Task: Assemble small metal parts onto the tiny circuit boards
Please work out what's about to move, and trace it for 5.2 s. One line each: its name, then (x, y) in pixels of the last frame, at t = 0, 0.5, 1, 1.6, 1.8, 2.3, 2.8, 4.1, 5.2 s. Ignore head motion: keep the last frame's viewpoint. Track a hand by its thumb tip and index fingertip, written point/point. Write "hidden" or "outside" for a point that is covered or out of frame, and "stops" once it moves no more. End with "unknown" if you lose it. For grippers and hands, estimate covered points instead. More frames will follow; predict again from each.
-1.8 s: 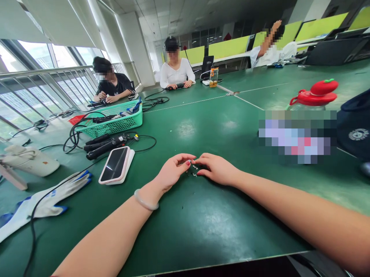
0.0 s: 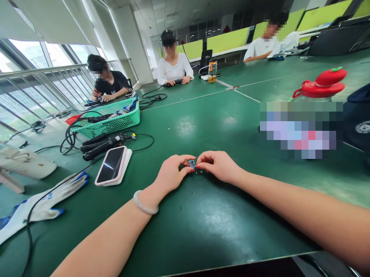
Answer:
left hand: (192, 169)/(195, 160) (195, 170)/(195, 152) (194, 171)/(195, 151) (193, 171)/(197, 155) (190, 169)/(196, 158) (188, 167)/(192, 160) (195, 173)/(193, 166) (190, 167)/(188, 162) (189, 166)/(187, 161)
right hand: (198, 165)/(198, 168) (197, 165)/(197, 167) (197, 165)/(196, 166) (196, 167)/(195, 168) (197, 166)/(196, 168) (198, 166)/(198, 169) (197, 167)/(196, 169) (192, 176)/(192, 177) (192, 175)/(194, 178)

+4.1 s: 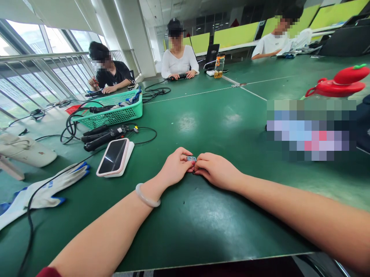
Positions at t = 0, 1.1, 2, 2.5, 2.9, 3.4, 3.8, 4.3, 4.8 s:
left hand: (193, 162)/(191, 157) (192, 161)/(190, 156) (194, 164)/(192, 159) (194, 164)/(192, 159) (193, 164)/(191, 159) (192, 164)/(191, 159) (192, 163)/(190, 158) (195, 165)/(192, 159) (200, 170)/(195, 163)
right hand: (195, 170)/(195, 172) (195, 170)/(197, 173) (199, 169)/(201, 172) (196, 173)/(198, 174) (194, 172)/(198, 172) (194, 171)/(198, 172) (195, 171)/(195, 172) (200, 165)/(200, 169) (200, 162)/(198, 165)

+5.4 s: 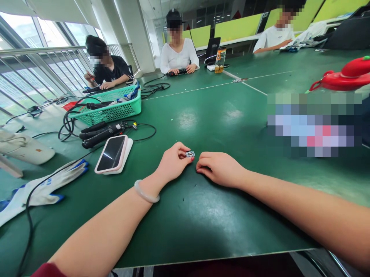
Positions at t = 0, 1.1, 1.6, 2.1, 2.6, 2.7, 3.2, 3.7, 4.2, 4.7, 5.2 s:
tiny blue circuit board: (190, 154) (195, 156) (194, 155) (193, 157) (193, 156) (193, 155) (193, 154) (194, 156) (196, 158) (195, 162) (196, 157)
small silver metal part: hidden (202, 165) (202, 165) (202, 165) (202, 165) (202, 165) (202, 167) (203, 162) (204, 157) (198, 160) hidden
left hand: (194, 159)/(189, 154) (201, 164)/(192, 156) (201, 163)/(192, 155) (202, 164)/(193, 156) (201, 162)/(192, 156) (200, 160)/(191, 155) (199, 160)/(191, 154) (200, 162)/(193, 155) (200, 166)/(194, 157) (202, 171)/(194, 161) (200, 165)/(195, 157)
right hand: (198, 169)/(198, 172) (202, 156)/(199, 158) (203, 155)/(198, 155) (204, 156)/(196, 158) (203, 156)/(194, 156) (205, 157)/(192, 155) (204, 164)/(205, 168) (203, 167)/(204, 169) (210, 154)/(209, 159) (203, 158)/(200, 162) (203, 160)/(200, 157)

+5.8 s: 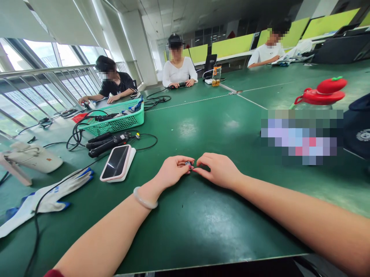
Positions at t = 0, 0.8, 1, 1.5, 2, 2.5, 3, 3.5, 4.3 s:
tiny blue circuit board: hidden hidden hidden (192, 161) (189, 162) (191, 162) (197, 165) (198, 167) (189, 160)
left hand: (191, 167)/(195, 161) (152, 156)/(153, 154) (153, 151)/(155, 149) (195, 162)/(197, 156) (190, 161)/(194, 159) (190, 166)/(195, 157) (198, 172)/(201, 161) (200, 172)/(200, 158) (192, 164)/(192, 157)
right hand: (195, 169)/(198, 167) (206, 160)/(204, 163) (205, 161)/(203, 164) (200, 171)/(196, 166) (200, 170)/(197, 172) (205, 163)/(200, 167) (203, 163)/(199, 159) (201, 164)/(199, 158) (201, 170)/(200, 171)

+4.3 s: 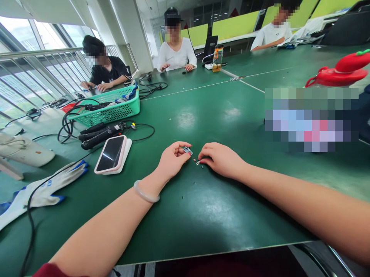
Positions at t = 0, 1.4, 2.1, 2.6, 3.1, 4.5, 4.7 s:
tiny blue circuit board: (188, 151) (194, 157) (188, 155) (188, 155) (193, 160) (195, 157) (196, 157)
left hand: (191, 155)/(191, 147) (197, 163)/(196, 156) (192, 160)/(188, 154) (191, 160)/(188, 155) (199, 167)/(194, 159) (201, 162)/(195, 156) (201, 163)/(194, 157)

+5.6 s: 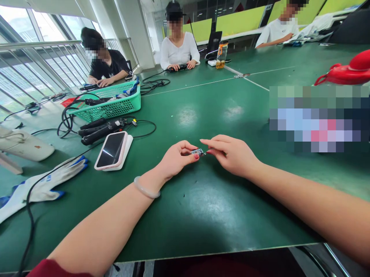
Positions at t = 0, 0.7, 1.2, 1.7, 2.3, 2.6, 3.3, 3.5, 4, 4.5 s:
tiny blue circuit board: (197, 152) (197, 153) (198, 154) (198, 154) (199, 158) (197, 160) (197, 154) (195, 153) hidden hidden
left hand: (202, 158)/(196, 152) (201, 159)/(197, 152) (201, 159)/(197, 153) (201, 159)/(197, 153) (204, 165)/(197, 157) (205, 167)/(197, 159) (202, 155)/(203, 150) (200, 155)/(201, 149) unknown
right hand: (211, 150)/(200, 145) (209, 152)/(208, 157) (207, 157)/(210, 159) (207, 161)/(209, 162) (211, 150)/(210, 154) (205, 156)/(202, 160) (198, 158)/(202, 156) (197, 159)/(202, 156) (210, 142)/(212, 146) (212, 142)/(211, 146)

